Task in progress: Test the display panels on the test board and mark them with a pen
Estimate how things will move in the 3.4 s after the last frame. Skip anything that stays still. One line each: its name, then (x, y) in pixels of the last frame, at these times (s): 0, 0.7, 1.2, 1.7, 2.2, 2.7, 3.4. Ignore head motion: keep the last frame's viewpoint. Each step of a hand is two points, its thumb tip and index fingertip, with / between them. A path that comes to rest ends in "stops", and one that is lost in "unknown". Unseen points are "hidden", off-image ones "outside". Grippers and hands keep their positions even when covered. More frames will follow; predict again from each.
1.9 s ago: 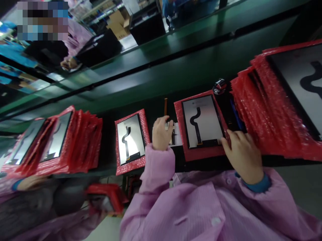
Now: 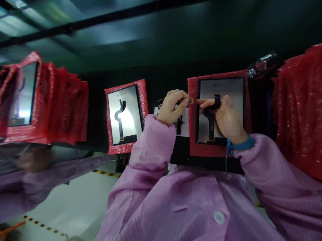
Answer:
orange test ribbon cable: (185, 101) (188, 106) (189, 107) (188, 107) (182, 102) stops
left hand: (188, 98)/(187, 105) (192, 107)/(190, 112) (193, 108)/(191, 113) (197, 108)/(193, 112) (179, 105)/(182, 102) (178, 133)/(180, 122) (203, 139)/(206, 129)
right hand: (223, 96)/(198, 101) (201, 109)/(201, 115) (201, 109)/(200, 115) (200, 110)/(199, 115) (210, 110)/(204, 104) (241, 139)/(242, 128) (237, 140)/(246, 125)

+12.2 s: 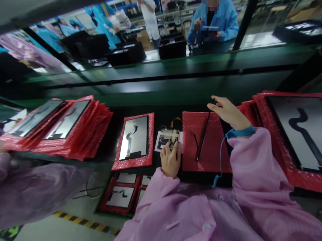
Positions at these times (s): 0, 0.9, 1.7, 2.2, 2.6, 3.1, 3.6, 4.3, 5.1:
display panel on red bubble sleeve: (204, 134) (202, 134) (207, 136) (206, 135) (206, 135) (206, 135) (206, 135) (206, 135) (160, 136)
orange test ribbon cable: (176, 120) (176, 120) (176, 120) (184, 127) (185, 131) (185, 129) (175, 118) stops
left hand: (177, 150)/(177, 142) (179, 150)/(177, 142) (184, 149)/(190, 143) (183, 125)/(184, 126) (186, 130)/(185, 134) (186, 129)/(186, 134) (175, 121)/(175, 117) (198, 152)/(189, 135) unknown
right hand: (206, 105)/(209, 98) (204, 104)/(207, 98) (217, 121)/(215, 119) (195, 127)/(193, 127) (190, 132)/(187, 133) (189, 132)/(187, 133) (195, 123)/(195, 127) (225, 115)/(222, 115) (221, 112)/(225, 103)

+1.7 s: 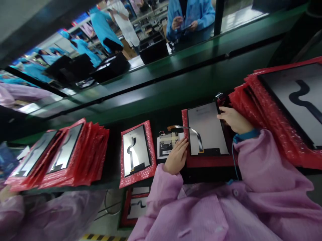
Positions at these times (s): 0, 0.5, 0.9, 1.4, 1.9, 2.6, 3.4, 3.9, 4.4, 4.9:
display panel on red bubble sleeve: (207, 131) (205, 130) (205, 130) (205, 130) (205, 130) (205, 130) (159, 142) (135, 148) stops
orange test ribbon cable: (175, 127) (181, 128) (182, 131) (182, 129) (170, 121) stops
left hand: (186, 150)/(190, 142) (180, 126)/(181, 127) (183, 130)/(184, 134) (184, 129)/(185, 134) (169, 124)/(169, 120) (201, 150)/(187, 134) unknown
right hand: (213, 113)/(210, 112) (191, 125)/(190, 125) (188, 132)/(186, 133) (187, 131)/(185, 133) (191, 121)/(192, 125) (220, 105)/(217, 106) (215, 103)/(216, 93) (217, 103)/(218, 91) (214, 105)/(216, 92) (221, 135)/(218, 125)

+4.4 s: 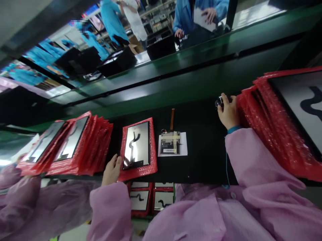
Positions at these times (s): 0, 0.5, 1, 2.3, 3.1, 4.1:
display panel on red bubble sleeve: (304, 110) (304, 110) outside outside (205, 133) (205, 133)
blue pen: (237, 126) (237, 126) (237, 126) (237, 126) (235, 125) (277, 163)
right hand: (219, 106)/(222, 93) (224, 138)/(221, 127) (321, 166)/(316, 157) (270, 200)/(273, 200) (228, 141)/(228, 130) (251, 154)/(244, 165)

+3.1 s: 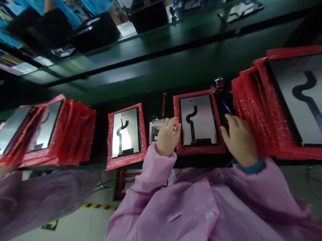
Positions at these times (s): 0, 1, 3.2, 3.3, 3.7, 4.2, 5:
blue pen: (229, 112) (266, 147) outside outside (252, 152) (239, 150) (213, 134)
blue pen cap: hidden (198, 169) (182, 146) (185, 150) (205, 157) (206, 162) hidden
left hand: (180, 125)/(179, 120) (196, 164)/(192, 176) (184, 147)/(184, 149) (187, 150)/(188, 150) (207, 158)/(211, 157) (206, 161)/(212, 166) (194, 141)/(193, 147)
right hand: (221, 128)/(222, 117) (244, 140)/(236, 151) outside unknown

